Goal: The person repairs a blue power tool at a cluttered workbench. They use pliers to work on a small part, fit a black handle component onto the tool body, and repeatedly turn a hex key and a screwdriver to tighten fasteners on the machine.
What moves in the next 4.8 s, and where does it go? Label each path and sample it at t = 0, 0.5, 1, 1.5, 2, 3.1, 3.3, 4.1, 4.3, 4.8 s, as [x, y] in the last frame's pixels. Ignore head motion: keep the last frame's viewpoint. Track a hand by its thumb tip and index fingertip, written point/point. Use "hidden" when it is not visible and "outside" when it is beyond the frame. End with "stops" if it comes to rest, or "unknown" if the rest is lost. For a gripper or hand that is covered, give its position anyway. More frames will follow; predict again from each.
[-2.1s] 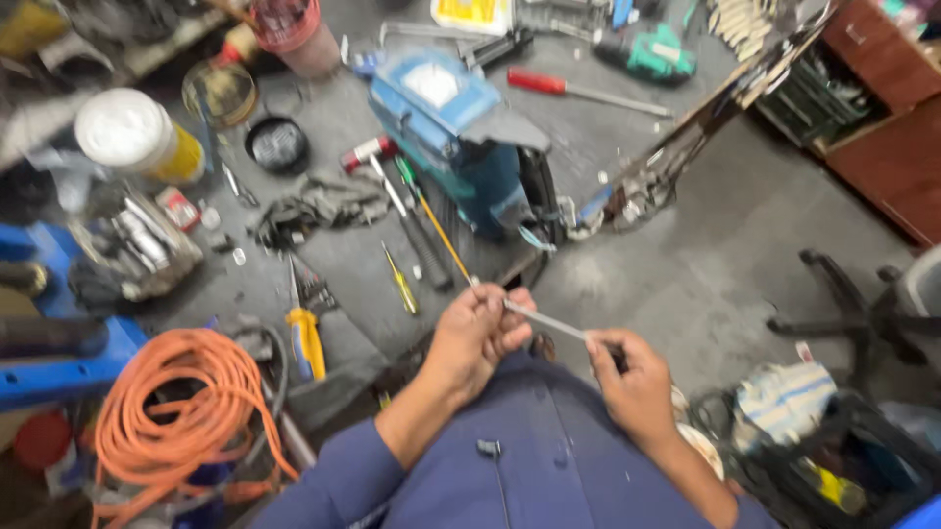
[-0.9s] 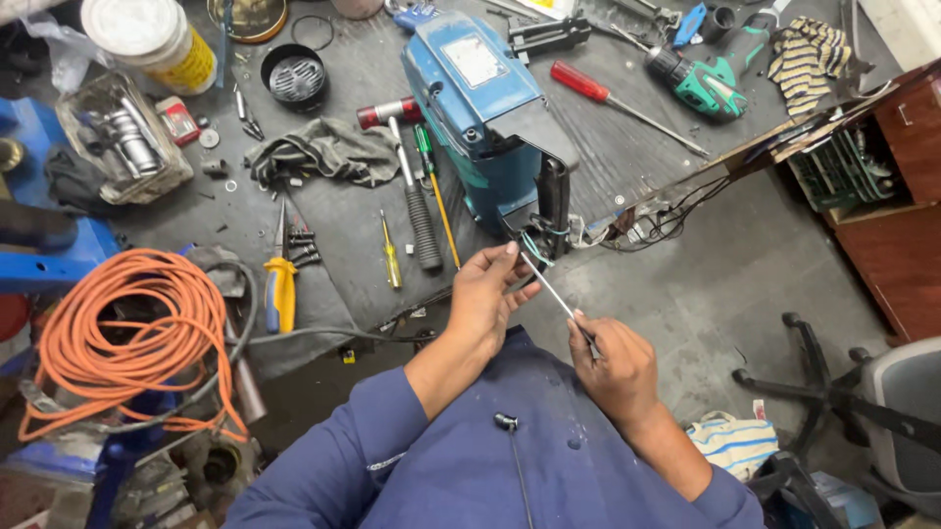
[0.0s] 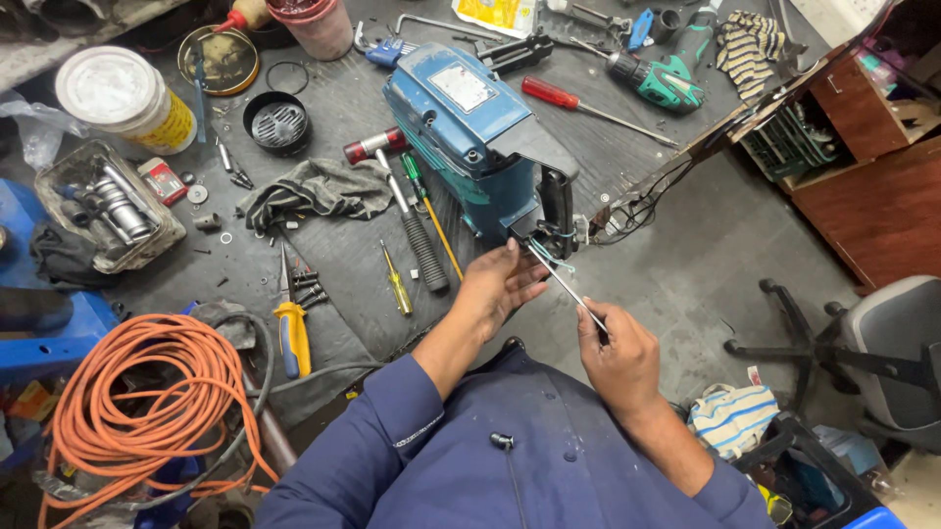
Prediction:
left hand: [511, 240]/[529, 248] [507, 245]/[525, 251] [513, 251]/[531, 264] [550, 283]/[568, 276] [549, 276]/[558, 281] [561, 286]/[577, 285] [562, 283]/[565, 292] [553, 283]/[564, 293] [562, 290]/[579, 279] [562, 282]/[558, 286]
right hand: [580, 310]/[588, 304] [579, 310]/[586, 304] [572, 314]/[577, 308] [582, 304]/[573, 316] [584, 344]/[607, 318] [622, 314]/[600, 328] [613, 343]/[640, 311] [604, 329]/[594, 336] [621, 320]/[597, 338] [596, 335]/[627, 312]

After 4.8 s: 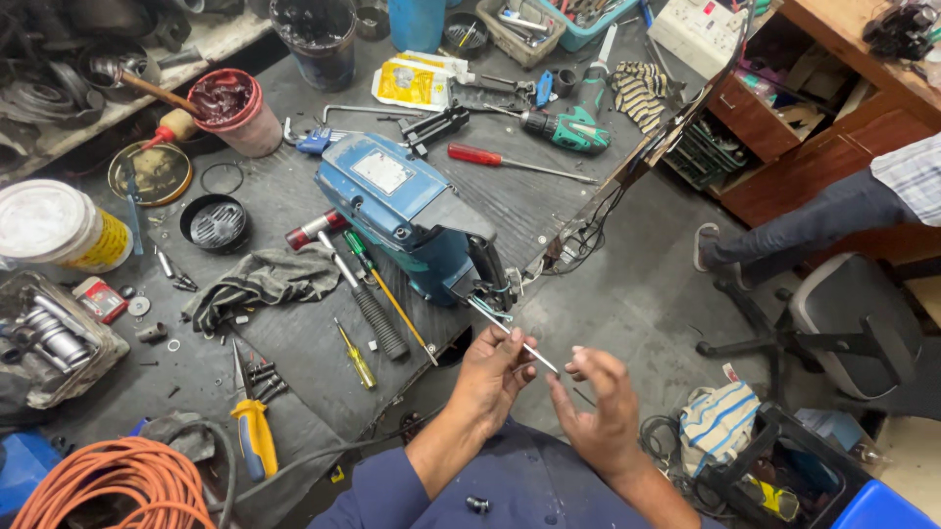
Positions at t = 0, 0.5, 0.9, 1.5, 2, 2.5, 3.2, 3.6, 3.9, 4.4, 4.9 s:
long silver hex key: [519, 341] [510, 340] [512, 342] [509, 347] [512, 350] [515, 341] [510, 344] [501, 345] [505, 344] [502, 350] [511, 345]
left hand: [515, 332]/[513, 336] [512, 335]/[526, 324] [514, 332]/[517, 337] [503, 331]/[508, 336] [498, 333]/[502, 337] [499, 322]/[505, 328] [498, 340]/[517, 316] [486, 333]/[488, 340] [487, 330]/[497, 335] [495, 336]/[502, 332] [504, 330]/[507, 336]
right hand: [552, 381]/[574, 354] [549, 371]/[562, 338] [539, 403]/[549, 375] [545, 400]/[578, 352] [541, 393]/[554, 394] [533, 386]/[567, 360] [545, 347]/[534, 370] [549, 393]/[543, 376] [541, 388]/[550, 379] [550, 387]/[562, 356] [534, 390]/[553, 383]

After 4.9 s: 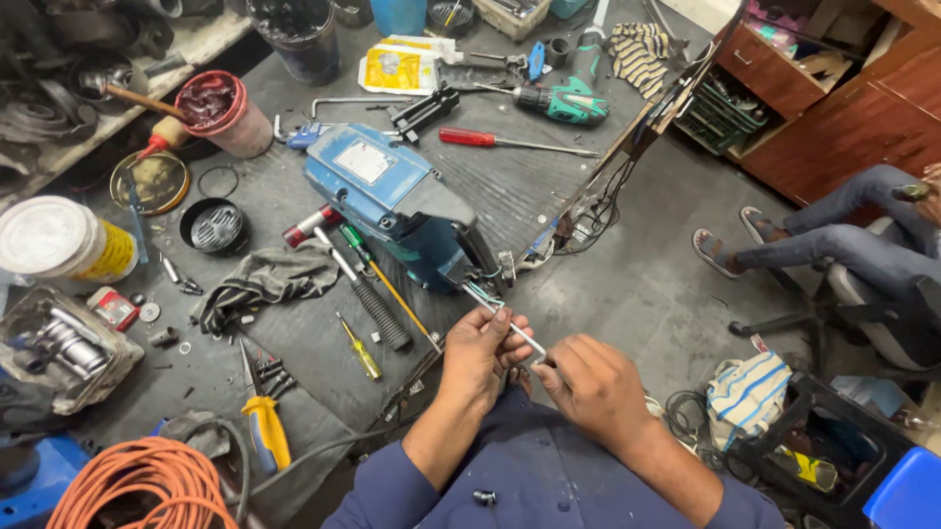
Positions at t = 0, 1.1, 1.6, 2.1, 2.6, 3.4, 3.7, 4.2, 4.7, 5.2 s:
long silver hex key: [510, 325] [502, 327] [493, 337] [529, 320] [588, 324] [545, 293] [517, 296] [491, 297] [462, 283] [455, 273]
small black bolt: hidden hidden hidden hidden hidden [462, 267] [439, 264] [423, 254] [402, 230] [399, 224]
left hand: [503, 311]/[508, 317] [208, 276]/[202, 271] unknown
right hand: [533, 369]/[552, 361] [541, 354]/[542, 372] [508, 377]/[523, 384] [562, 361]/[575, 375] [635, 342]/[640, 345] [582, 305]/[606, 318] [554, 315]/[577, 323] [528, 325]/[555, 338] [494, 321]/[521, 344] [479, 304]/[511, 324]

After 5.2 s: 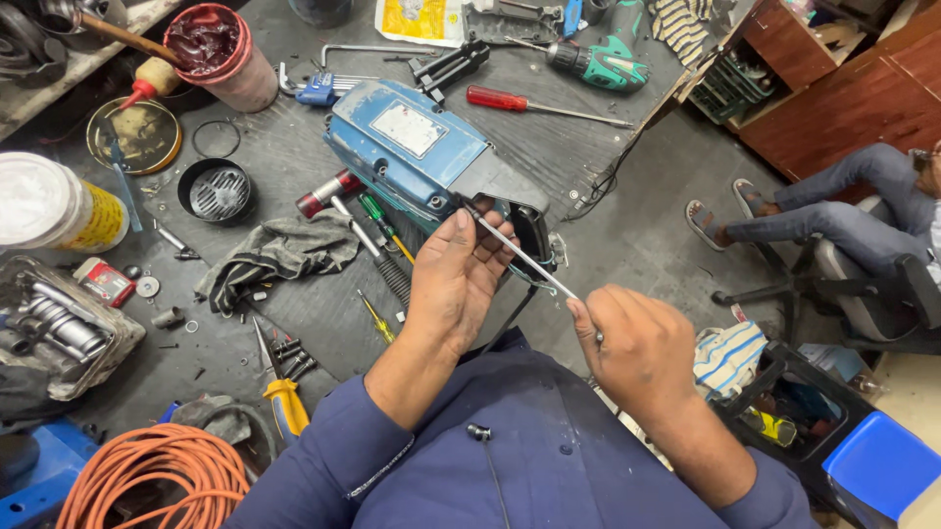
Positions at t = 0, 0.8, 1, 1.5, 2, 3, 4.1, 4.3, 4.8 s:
long silver hex key: [535, 266] [538, 259] [537, 258] [538, 265] [534, 263] [543, 245] [565, 232] [551, 234] [534, 244]
small black bolt: [468, 207] [467, 202] [464, 201] [466, 198] [472, 200] [476, 194] [478, 187] [468, 191] [459, 196]
left hand: [459, 215]/[484, 212] [476, 225]/[503, 220] [526, 262]/[555, 236] [522, 250]/[532, 254] [519, 240]/[525, 255] [516, 220]/[533, 234] [537, 217]/[556, 214] [530, 221]/[551, 217] [508, 221]/[532, 228]
right hand: [567, 301]/[601, 324] [578, 287]/[596, 327] [586, 275]/[602, 324] [622, 293]/[602, 282] [551, 308]/[561, 299] [553, 279]/[566, 280] [628, 262]/[646, 230] [618, 265]/[636, 231] [576, 311]/[592, 317]

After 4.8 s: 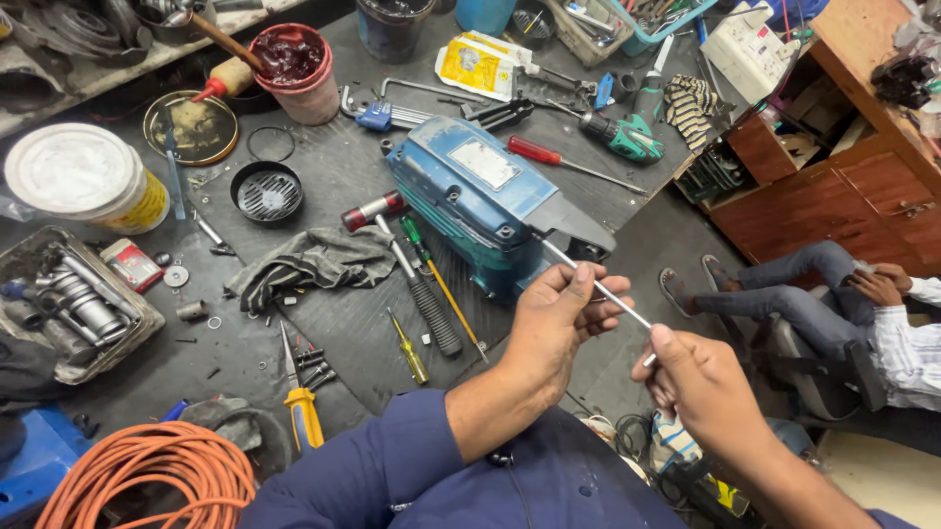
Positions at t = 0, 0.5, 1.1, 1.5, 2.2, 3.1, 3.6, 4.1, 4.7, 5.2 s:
long silver hex key: [601, 288] [599, 294] [602, 297] [599, 303] [603, 290] [600, 290] [597, 301] [592, 298] [586, 305] [590, 297]
left hand: [583, 265]/[599, 273] [574, 265]/[589, 276] [569, 266]/[581, 277] [567, 267]/[576, 279] [582, 276]/[580, 276] [574, 266]/[582, 274] [571, 264]/[576, 271] [565, 264]/[569, 271] [562, 264]/[562, 273] [541, 260]/[553, 284]
right hand: [639, 352]/[647, 360] [643, 362]/[669, 325] [657, 330]/[655, 346] [646, 347]/[690, 347] [633, 372]/[676, 342] [644, 349]/[657, 362] [648, 340]/[664, 346] [629, 350]/[609, 394] [648, 329]/[616, 358] [637, 352]/[636, 349]

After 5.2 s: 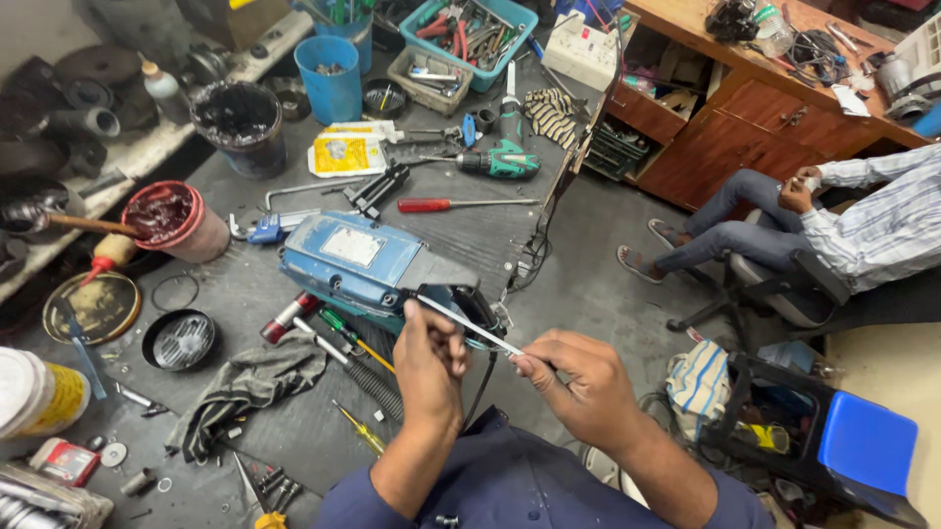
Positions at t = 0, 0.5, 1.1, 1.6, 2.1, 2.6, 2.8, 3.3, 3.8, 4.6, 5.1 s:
long silver hex key: [473, 326] [472, 308] [492, 303] [480, 288] [540, 288] [552, 285] [547, 284] [523, 293] [482, 315] stops
left hand: [426, 309]/[447, 324] [543, 370]/[545, 347] [572, 358]/[558, 341] [566, 337]/[549, 321] [562, 327]/[586, 287] [589, 294]/[588, 285] [593, 293]/[585, 293] [585, 329]/[570, 296] [486, 331]/[500, 320] [459, 301]/[479, 310] [454, 300]/[476, 309]
right hand: [520, 361]/[521, 358] [535, 337]/[524, 371] [543, 328]/[532, 353] [587, 322]/[571, 331] [645, 321]/[629, 324] [632, 347]/[615, 349] [616, 342]/[600, 344] [579, 335]/[584, 306] [539, 341]/[547, 328] [527, 349]/[528, 348] [530, 340]/[542, 324]

